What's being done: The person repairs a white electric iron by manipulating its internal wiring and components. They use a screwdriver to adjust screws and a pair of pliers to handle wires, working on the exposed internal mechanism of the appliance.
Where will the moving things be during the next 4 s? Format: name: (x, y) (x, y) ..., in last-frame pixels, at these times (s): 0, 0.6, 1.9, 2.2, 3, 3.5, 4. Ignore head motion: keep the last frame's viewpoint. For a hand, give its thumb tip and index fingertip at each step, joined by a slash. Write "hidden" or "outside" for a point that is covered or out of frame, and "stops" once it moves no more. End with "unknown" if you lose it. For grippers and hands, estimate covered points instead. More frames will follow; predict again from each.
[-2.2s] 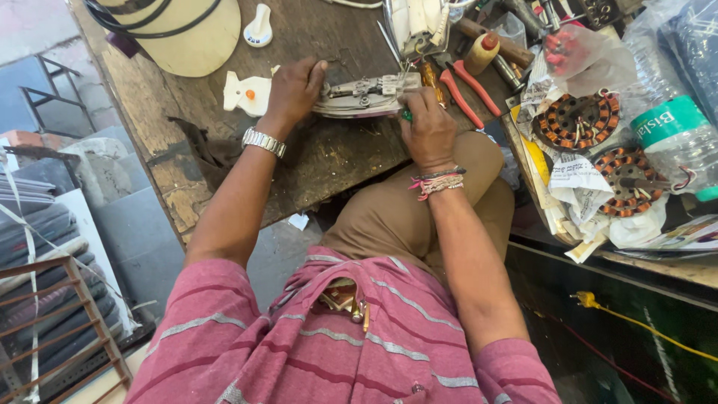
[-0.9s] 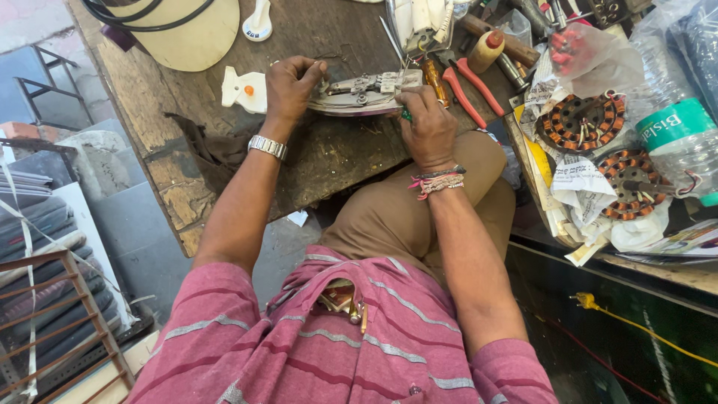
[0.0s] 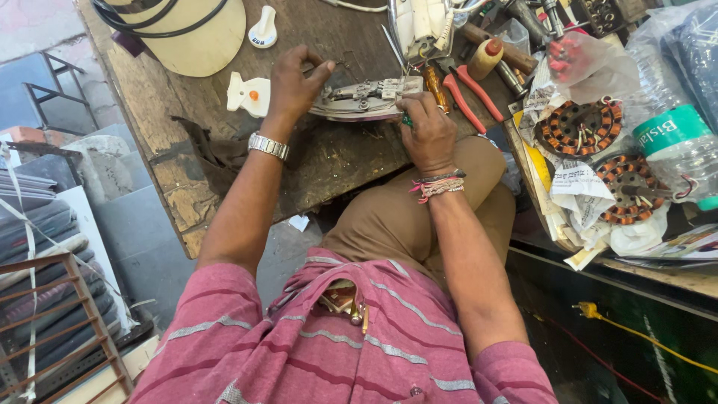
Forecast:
left hand: (330, 67)/(317, 70) (343, 88)/(335, 86) (343, 89)/(338, 81) (342, 92)/(337, 84) (342, 90)/(334, 88) (343, 77)/(333, 80) (342, 83)/(331, 86)

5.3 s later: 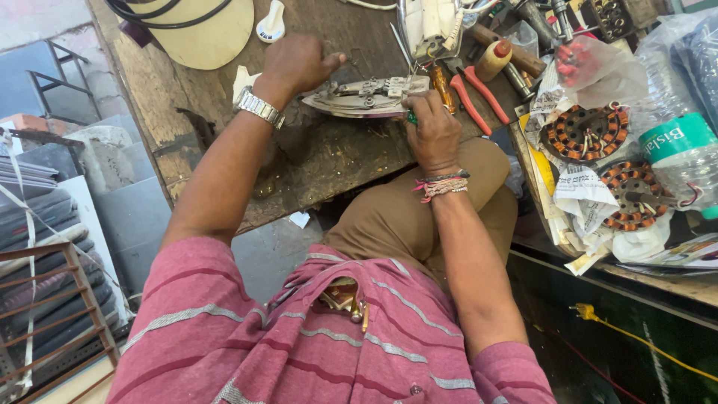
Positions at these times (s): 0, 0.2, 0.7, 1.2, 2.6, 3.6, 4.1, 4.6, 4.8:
left hand: (343, 57)/(313, 67) (340, 64)/(315, 72) (339, 71)/(318, 77) (339, 72)/(321, 74) (341, 64)/(322, 74) (347, 86)/(335, 83) (344, 85)/(337, 83) stops

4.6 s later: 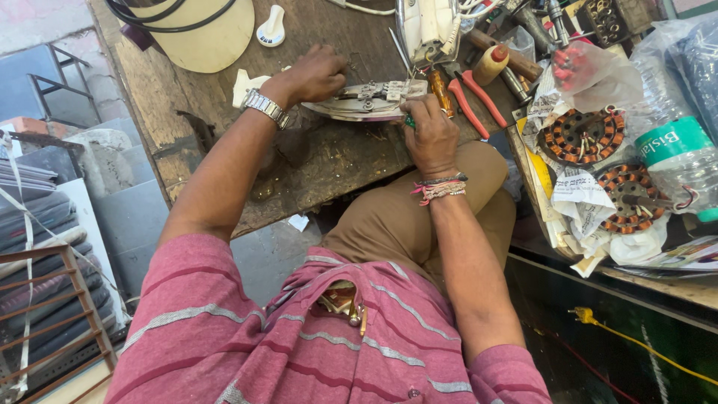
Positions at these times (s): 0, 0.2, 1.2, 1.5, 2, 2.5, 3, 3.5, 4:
metal iron soleplate with thermostat: (368, 101) (368, 101) (369, 101) (368, 101) (369, 101) (368, 102) (363, 98) (363, 72) (357, 85)
small green screwdriver: (409, 121) (408, 121) (411, 121) (411, 122) (411, 122) (410, 123) (403, 132) (401, 133) (409, 139)
left hand: (341, 78)/(336, 82) (342, 83)/(337, 85) (345, 94)/(342, 93) (343, 84)/(340, 84) (344, 90)/(335, 92) (344, 91)/(339, 89) (360, 115)/(364, 116) (345, 86)/(348, 91) (329, 101)/(329, 96)
right hand: (402, 119)/(405, 106) (403, 119)/(404, 107) (409, 121)/(406, 107) (410, 122)/(406, 108) (408, 121)/(405, 108) (409, 122)/(406, 108) (394, 131)/(396, 119) (384, 124)/(393, 115) (393, 124)/(399, 121)

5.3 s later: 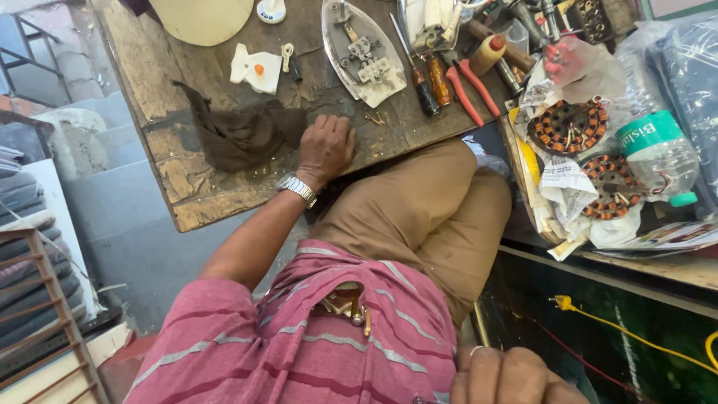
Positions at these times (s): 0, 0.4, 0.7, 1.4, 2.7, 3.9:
white iron top body with handle: (430, 21) (430, 21) (430, 21) (430, 21) (430, 21) (395, 25)
left hand: (354, 132)/(346, 126) (367, 129)/(357, 126) (369, 129)/(360, 122) (362, 127)/(353, 124) (337, 111)/(328, 95) (338, 117)/(326, 98)
right hand: (548, 356)/(542, 383) (495, 360)/(509, 387) (495, 382)/outside (475, 366)/(486, 381) (356, 100)/(343, 82) (412, 21)/outside

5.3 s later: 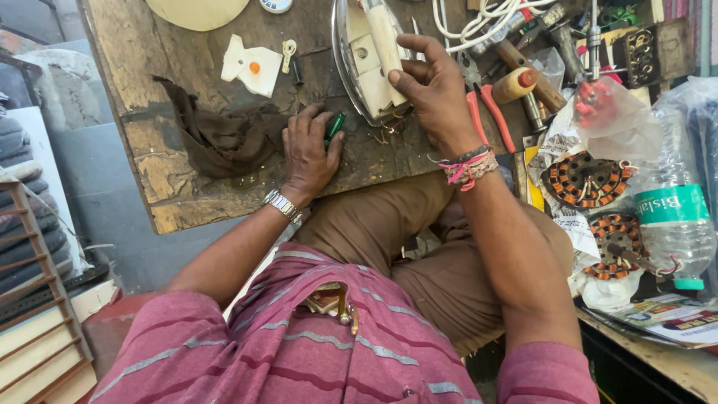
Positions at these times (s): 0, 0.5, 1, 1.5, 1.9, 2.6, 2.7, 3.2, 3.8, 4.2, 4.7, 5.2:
small green screwdriver: (333, 129) (340, 130) (342, 131) (343, 131) (343, 131) (345, 130) (345, 130) (345, 131) (345, 145) stops
left hand: (339, 135)/(329, 113) (340, 134)/(329, 112) (339, 134)/(329, 112) (338, 134)/(329, 112) (339, 134)/(330, 112) (338, 133)/(328, 111) (338, 133)/(328, 112) (338, 134)/(329, 112) (365, 31)/(361, 30) (386, 31)/(384, 21) (384, 34)/(380, 15) (381, 33)/(375, 18)
right hand: (390, 77)/(399, 40) (391, 74)/(400, 39) (388, 74)/(396, 42) (390, 74)/(400, 44) (389, 72)/(399, 44) (383, 71)/(396, 44) (385, 72)/(396, 46) (389, 73)/(398, 47) (508, 58)/(519, 41) (505, 64)/(513, 49) (502, 67)/(508, 52) (499, 69)/(505, 49)

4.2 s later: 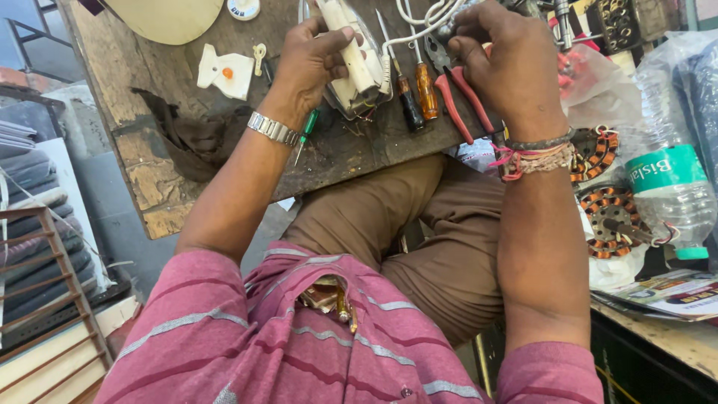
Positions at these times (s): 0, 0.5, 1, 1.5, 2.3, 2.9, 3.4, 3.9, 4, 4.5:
white iron top body with handle: (352, 54) (351, 55) (352, 54) (351, 54) (354, 54) (354, 54) (355, 49) (346, 44) (346, 45) (378, 86)
left hand: (349, 31)/(348, 23) (347, 34)/(344, 18) (344, 33)/(340, 22) (346, 34)/(341, 18) (359, 41)/(347, 21) (359, 45)/(350, 27) (305, 17)/(303, 12) (308, 5)/outside (316, 10)/outside (308, 94)/(317, 52)
right hand: (459, 44)/(464, 28) (458, 46)/(460, 32) (456, 49)/(458, 30) (455, 49)/(459, 33) (449, 53)/(455, 33) (440, 61)/(447, 41) (428, 74)/(434, 53) (351, 83)/(348, 30) (359, 84)/(351, 35) (419, 83)/(403, 57)

